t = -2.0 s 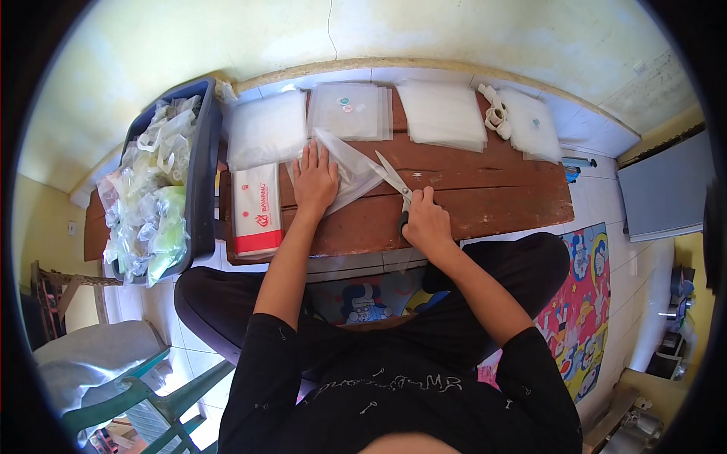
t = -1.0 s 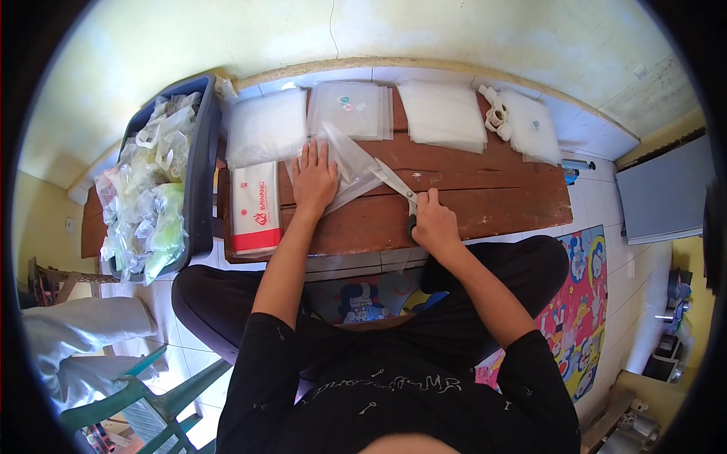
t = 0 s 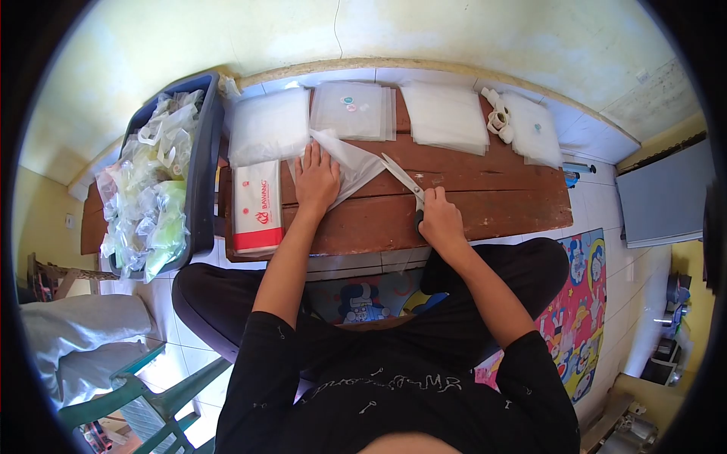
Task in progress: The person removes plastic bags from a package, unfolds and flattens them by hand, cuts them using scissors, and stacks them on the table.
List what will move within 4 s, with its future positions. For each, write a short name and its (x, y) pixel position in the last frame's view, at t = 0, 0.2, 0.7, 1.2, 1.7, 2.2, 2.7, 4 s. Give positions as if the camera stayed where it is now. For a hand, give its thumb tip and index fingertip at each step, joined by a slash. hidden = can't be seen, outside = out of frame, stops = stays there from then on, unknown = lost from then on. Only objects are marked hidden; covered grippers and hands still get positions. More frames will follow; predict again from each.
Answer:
black-handled scissors: (417, 193) (409, 186) (418, 191) (421, 208) (410, 201) (409, 200) (413, 199) (413, 186)
right hand: (428, 211)/(430, 201) (420, 205)/(423, 194) (431, 207)/(431, 198) (428, 234)/(433, 218) (399, 230)/(421, 209) (396, 228)/(419, 209) (400, 227)/(424, 209) (406, 217)/(427, 195)

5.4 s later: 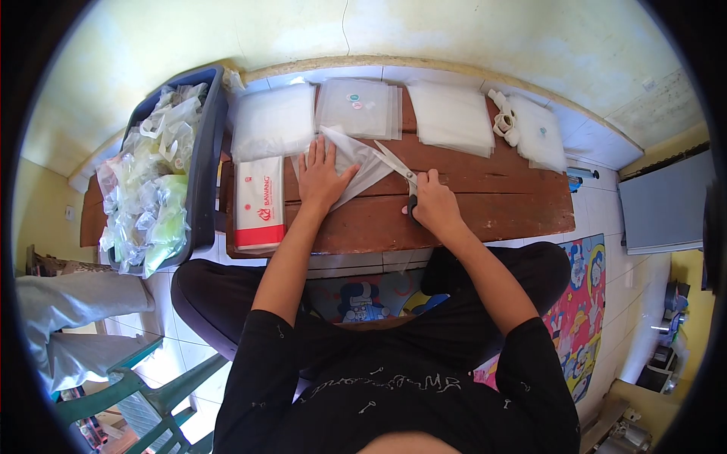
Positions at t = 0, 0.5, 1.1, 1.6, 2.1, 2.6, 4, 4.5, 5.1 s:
black-handled scissors: (410, 177) (417, 182) (413, 194) (406, 184) (404, 186) (400, 178) (393, 139) (403, 129) (430, 166)
right hand: (404, 208)/(423, 184) (414, 211)/(430, 189) (398, 223)/(423, 202) (396, 213)/(420, 193) (393, 214)/(418, 196) (388, 206)/(412, 185) (405, 157)/(409, 148) (396, 161)/(416, 140) (428, 190)/(436, 172)

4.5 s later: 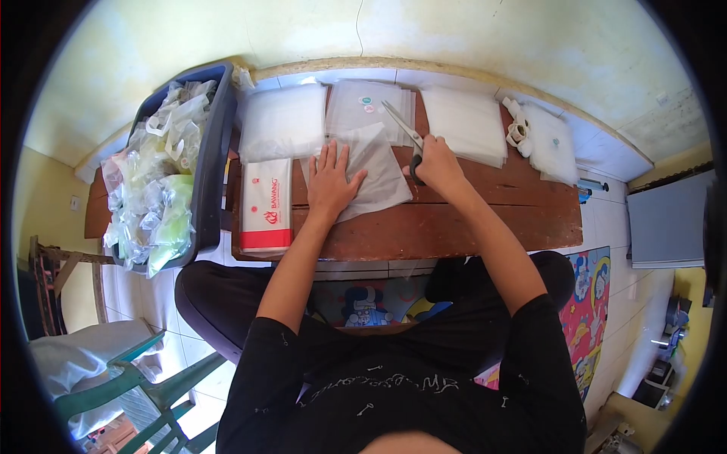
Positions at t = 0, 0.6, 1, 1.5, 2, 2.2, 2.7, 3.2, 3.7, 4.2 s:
black-handled scissors: (417, 141) (437, 174) (429, 167) (434, 177) stops
clear plastic sheet: (367, 171) (368, 173) (368, 173) (365, 175) (398, 172) (381, 176) (290, 115) (291, 118) (286, 123) (283, 121)
left hand: (363, 171)/(343, 144) (356, 169)/(349, 150) (343, 167)/(342, 155) (319, 149)/(321, 143) (346, 149)/(335, 129) (347, 156)/(350, 143) (260, 118)/(259, 105) (263, 127)/(245, 105) (252, 135)/(253, 125) (314, 159)/(306, 153)
right hand: (407, 169)/(428, 148) (438, 199)/(448, 181) (433, 189)/(437, 181) (406, 183)/(413, 172) (420, 140)/(410, 139) (418, 122)/(411, 129) (331, 126)/(329, 118) (320, 116)/(318, 113) (311, 123)/(319, 111) (374, 142)/(384, 123)

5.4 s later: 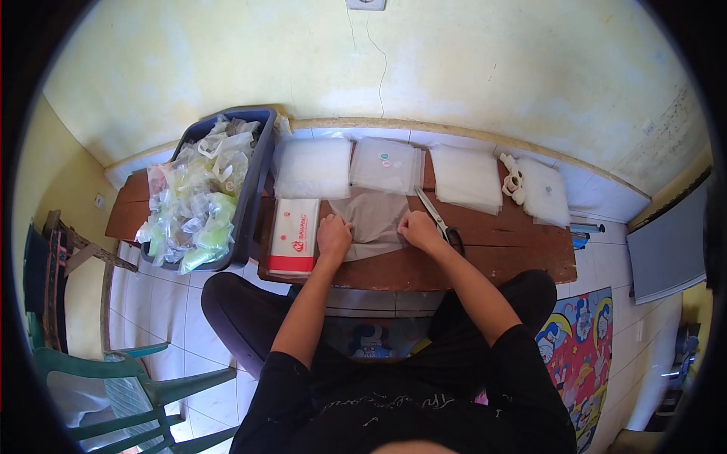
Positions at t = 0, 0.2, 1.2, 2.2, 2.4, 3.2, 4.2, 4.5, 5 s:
clear plastic sheet: (373, 225) (377, 219) (424, 200) (445, 172) (446, 168) (475, 156) (465, 175) stops
left hand: (351, 224)/(342, 226) (349, 209)/(346, 215) (388, 187)/(398, 187) (417, 163)/(423, 163) (427, 162)/(430, 163) (457, 149)/(449, 132) (440, 174)/(439, 163) (421, 195)/(419, 187) (329, 243)/(323, 231)
right hand: (399, 226)/(407, 224) (407, 224)/(413, 219) (457, 181)/(449, 182) (488, 152)/(481, 157) (489, 154)/(483, 155) (505, 168)/(506, 160) (494, 184)/(496, 181) (462, 194)/(463, 189) (389, 236)/(388, 229)

